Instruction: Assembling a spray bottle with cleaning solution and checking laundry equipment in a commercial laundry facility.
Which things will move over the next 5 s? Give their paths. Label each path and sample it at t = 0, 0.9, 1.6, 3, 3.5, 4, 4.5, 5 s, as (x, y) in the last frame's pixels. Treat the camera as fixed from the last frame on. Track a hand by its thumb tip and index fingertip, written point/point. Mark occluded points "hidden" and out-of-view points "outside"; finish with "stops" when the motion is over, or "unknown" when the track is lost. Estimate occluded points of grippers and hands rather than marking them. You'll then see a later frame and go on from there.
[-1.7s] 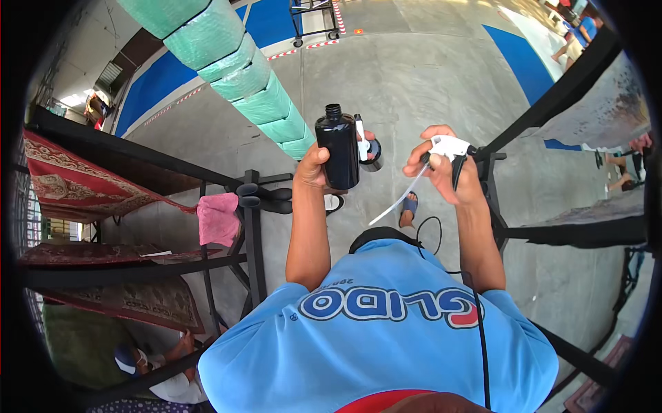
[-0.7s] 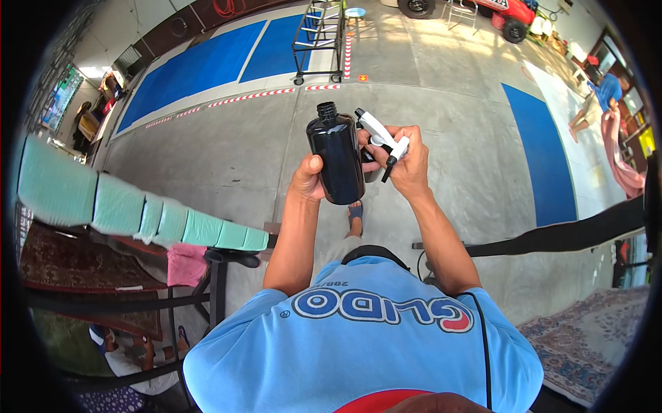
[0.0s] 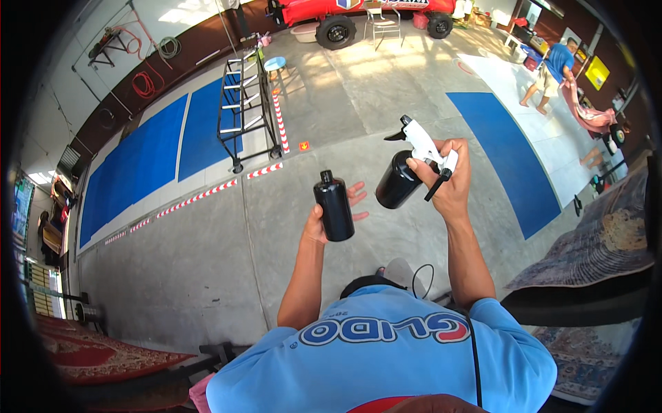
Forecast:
black plastic bottle: (334, 208) (370, 58) (375, 9) (384, 13) (380, 25) stops
black plastic bottle: (398, 181) (392, 52) (391, 11) outside (400, 10) (394, 22) (386, 27) (386, 27)
white trigger spray head with tube: (448, 165) (416, 43) (411, 7) outside (409, 5) (401, 19) (391, 25) (390, 25)
white trigger spray head with tube: (419, 139) (398, 32) (401, 3) outside (404, 6) (395, 17) (386, 21) (386, 21)
left hand: (316, 210)/(354, 189) (350, 65)/(377, 59) (362, 15)/(384, 13) (388, 19)/(383, 18) (383, 30)/(377, 27) (382, 30)/(375, 25) (389, 29)/(383, 26) (391, 29)/(385, 28)
right hand: (412, 161)/(442, 155) (397, 39)/(411, 36) (395, 7)/(408, 4) outside (403, 8)/(409, 6) (395, 19)/(399, 18) (386, 22)/(390, 22) (387, 23)/(390, 23)

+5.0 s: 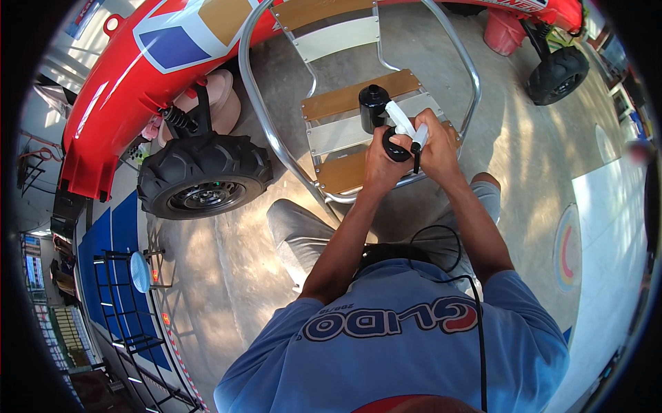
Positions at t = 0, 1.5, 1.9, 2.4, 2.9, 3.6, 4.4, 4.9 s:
black plastic bottle: (396, 146) (367, 149) (366, 149) (367, 151) (369, 147) (334, 182) (282, 167) (304, 185)
white trigger spray head with tube: (419, 136) (481, 196) (475, 214) (440, 204) stops
white trigger spray head with tube: (399, 119) (360, 118) (357, 120) (360, 122) (361, 118) (289, 170) (294, 171) (296, 171)
left hand: (417, 153)/(391, 132) (392, 159)/(358, 133) (391, 158)/(358, 133) (393, 161)/(359, 135) (394, 158)/(361, 133) (352, 182)/(316, 160) (322, 174)/(295, 145) (337, 192)/(301, 161)
right hand: (398, 136)/(420, 129) (469, 205)/(487, 207) (463, 222)/(486, 225) (461, 226)/(468, 211) (422, 208)/(426, 203) (406, 152)/(406, 148) (361, 250)/(345, 252) (353, 291)/(338, 296)

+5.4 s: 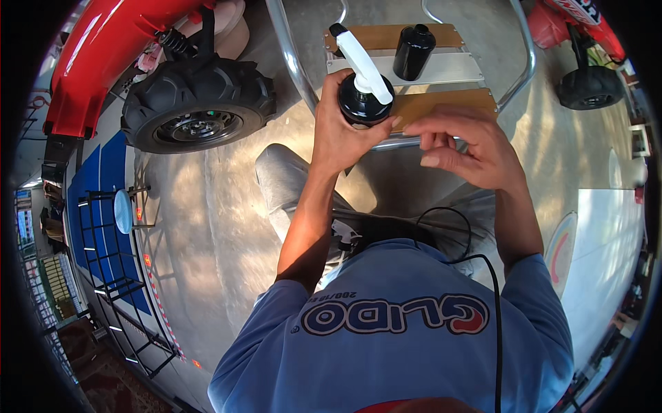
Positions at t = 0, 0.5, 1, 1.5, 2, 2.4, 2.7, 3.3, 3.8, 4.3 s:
black plastic bottle: (364, 101) (396, 130) (416, 108) (409, 102) (411, 98) (415, 98) (419, 99) (422, 92) stops
white trigger spray head with tube: (362, 65) (412, 109) (426, 76) (420, 73) (429, 71) (437, 75) (440, 75) (481, 62) (479, 48) (475, 53)
left hand: (398, 122)/(358, 78) (431, 145)/(397, 97) (438, 134)/(422, 85) (432, 125)/(415, 81) (431, 123)/(419, 82) (435, 126)/(422, 81) (435, 124)/(424, 80) (439, 116)/(422, 79) stops
right hand: (427, 166)/(412, 130) (395, 122)/(408, 101) (430, 115)/(420, 58) (410, 100)/(434, 35) (413, 97)/(434, 37) (423, 102)/(450, 37) (419, 98)/(445, 37) (453, 70)/(466, 34) (454, 58)/(473, 21) (448, 63)/(468, 24)

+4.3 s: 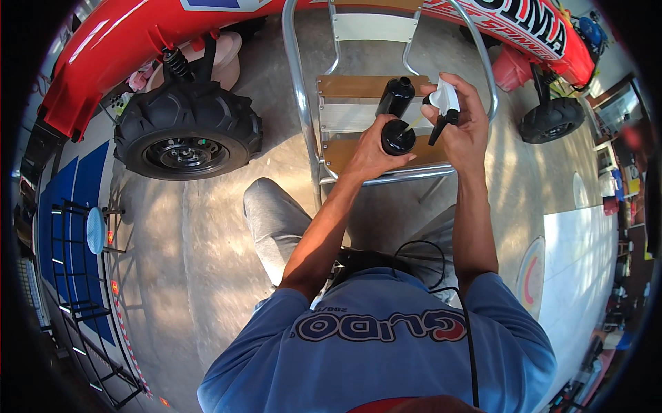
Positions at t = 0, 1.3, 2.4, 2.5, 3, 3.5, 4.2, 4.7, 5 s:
white trigger spray head with tube: (445, 99) (464, 132) (448, 164) (444, 170) (447, 175) (461, 162) (488, 139) (496, 145) (483, 155)
right hand: (423, 108)/(441, 76) (437, 139)/(460, 98) (420, 168)/(439, 131) (419, 174)/(436, 138) (420, 179)/(435, 143) (430, 171)/(454, 133) (465, 144)/(484, 113) (477, 148)/(496, 117) (452, 158)/(480, 126)

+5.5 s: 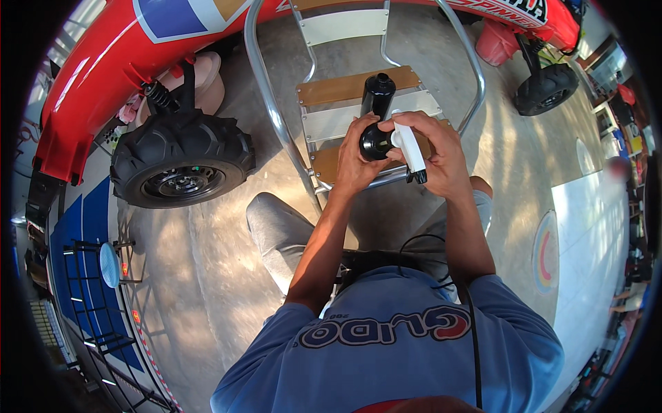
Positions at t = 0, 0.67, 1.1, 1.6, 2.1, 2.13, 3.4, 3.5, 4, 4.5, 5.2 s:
white trigger spray head with tube: (409, 149) (428, 172) (430, 173) (431, 159) (437, 165) (437, 165) (458, 142) (458, 141) (460, 136) (461, 133) (484, 117)
right hand: (392, 154)/(394, 117) (403, 177)/(412, 141) (406, 177)/(413, 140) (404, 172)/(419, 124) (412, 175)/(421, 132) (412, 175)/(421, 132) (425, 154)/(451, 108) (425, 152)/(451, 106) (426, 143)/(454, 98) (429, 141)/(454, 95) (456, 123)/(478, 86)

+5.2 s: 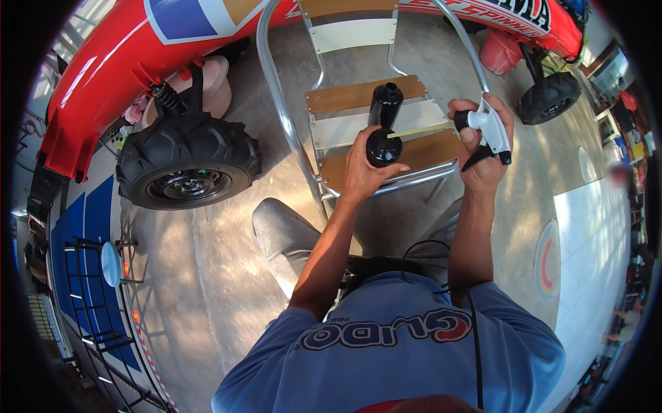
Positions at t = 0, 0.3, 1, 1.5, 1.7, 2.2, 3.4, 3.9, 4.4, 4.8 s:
black plastic bottle: (384, 149) (386, 149) (390, 152) (391, 152) (392, 152) (388, 153) (429, 238) (427, 247) (379, 156) (388, 146)
white trigger spray head with tube: (489, 127) (493, 126) (502, 122) (504, 124) (507, 125) (505, 124) (536, 135) (539, 138) (532, 139) (526, 130)
right hand: (463, 133)/(483, 96) (471, 131)/(488, 95) (487, 126)/(495, 101) (492, 128)/(497, 104) (493, 129)/(499, 105) (494, 127)/(497, 104) (546, 144)/(528, 116) (550, 149)/(532, 120) (534, 146)/(529, 124) (523, 130)/(520, 113)

